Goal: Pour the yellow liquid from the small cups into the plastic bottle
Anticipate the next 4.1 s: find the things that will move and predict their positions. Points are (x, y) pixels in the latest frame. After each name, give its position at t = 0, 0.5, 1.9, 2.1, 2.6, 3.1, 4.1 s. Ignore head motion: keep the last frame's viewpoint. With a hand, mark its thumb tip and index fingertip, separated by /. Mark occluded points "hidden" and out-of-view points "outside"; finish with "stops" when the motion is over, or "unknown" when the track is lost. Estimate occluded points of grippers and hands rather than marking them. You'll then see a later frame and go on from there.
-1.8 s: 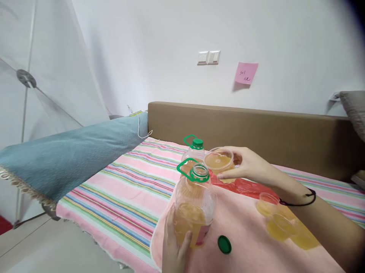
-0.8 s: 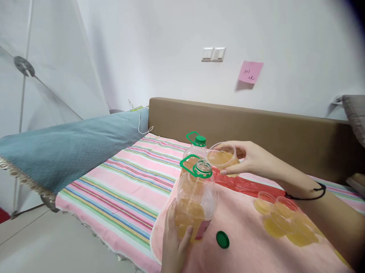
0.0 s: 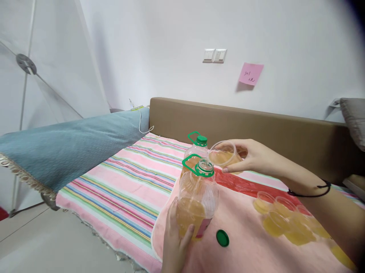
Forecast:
small clear plastic cup: (225, 156) (226, 156) (222, 155) (222, 154) (221, 152) (219, 152) (210, 154)
right hand: (221, 170)/(213, 152) (221, 169)/(213, 153) (220, 169)/(212, 153) (218, 168)/(211, 152) (218, 167)/(210, 151) (216, 166)/(211, 153) (210, 149)/(196, 157)

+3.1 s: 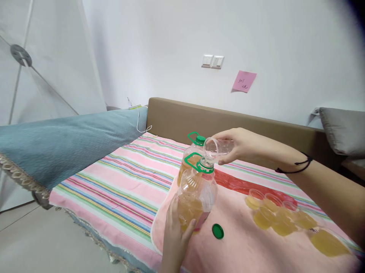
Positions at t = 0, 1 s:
small clear plastic cup: (218, 149) (211, 151)
right hand: (216, 162)/(211, 150) (211, 147)/(198, 154)

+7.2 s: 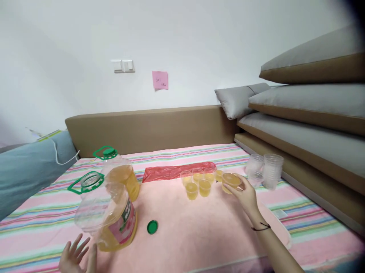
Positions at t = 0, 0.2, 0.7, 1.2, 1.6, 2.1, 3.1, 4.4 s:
small clear plastic cup: (231, 183) (217, 179) (136, 182) (110, 184) (109, 185) (106, 184) (106, 181) (103, 179)
left hand: (102, 243)/(70, 237) (80, 246)/(60, 238) (97, 236)/(88, 225) (108, 242)/(95, 226) stops
right hand: (224, 183)/(231, 175) (211, 181)/(218, 166) (127, 189)/(136, 165) (102, 191)/(108, 170) (100, 192)/(107, 172) (97, 192)/(104, 172) (98, 191)/(101, 173) (93, 191)/(100, 174)

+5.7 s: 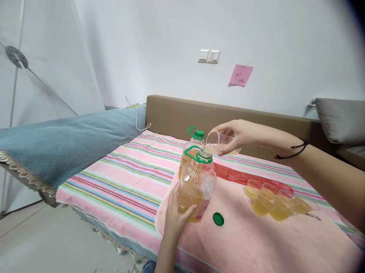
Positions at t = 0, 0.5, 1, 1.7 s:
small clear plastic cup: (221, 143) (219, 141) (213, 140) (216, 144)
right hand: (216, 155)/(209, 141) (215, 154)/(209, 141) (214, 149)/(199, 142) (222, 140)/(201, 151)

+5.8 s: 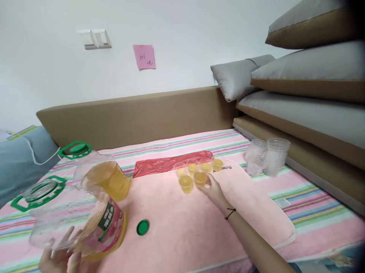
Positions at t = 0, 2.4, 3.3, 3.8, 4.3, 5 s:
small clear plastic cup: (201, 180) (136, 178) (66, 195) (60, 196) (56, 194) (60, 188)
right hand: (198, 185)/(201, 173) (124, 182)/(136, 161) (48, 206)/(65, 176) (44, 209)/(54, 181) (36, 212)/(53, 181) (40, 210)/(59, 178)

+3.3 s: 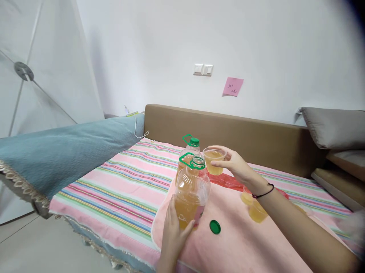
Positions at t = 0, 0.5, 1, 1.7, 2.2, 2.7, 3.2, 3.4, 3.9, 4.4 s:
small clear plastic cup: (214, 161) (215, 160) (216, 158) (215, 155) (215, 153) (214, 152) (214, 152) (213, 151) (212, 150) (211, 149)

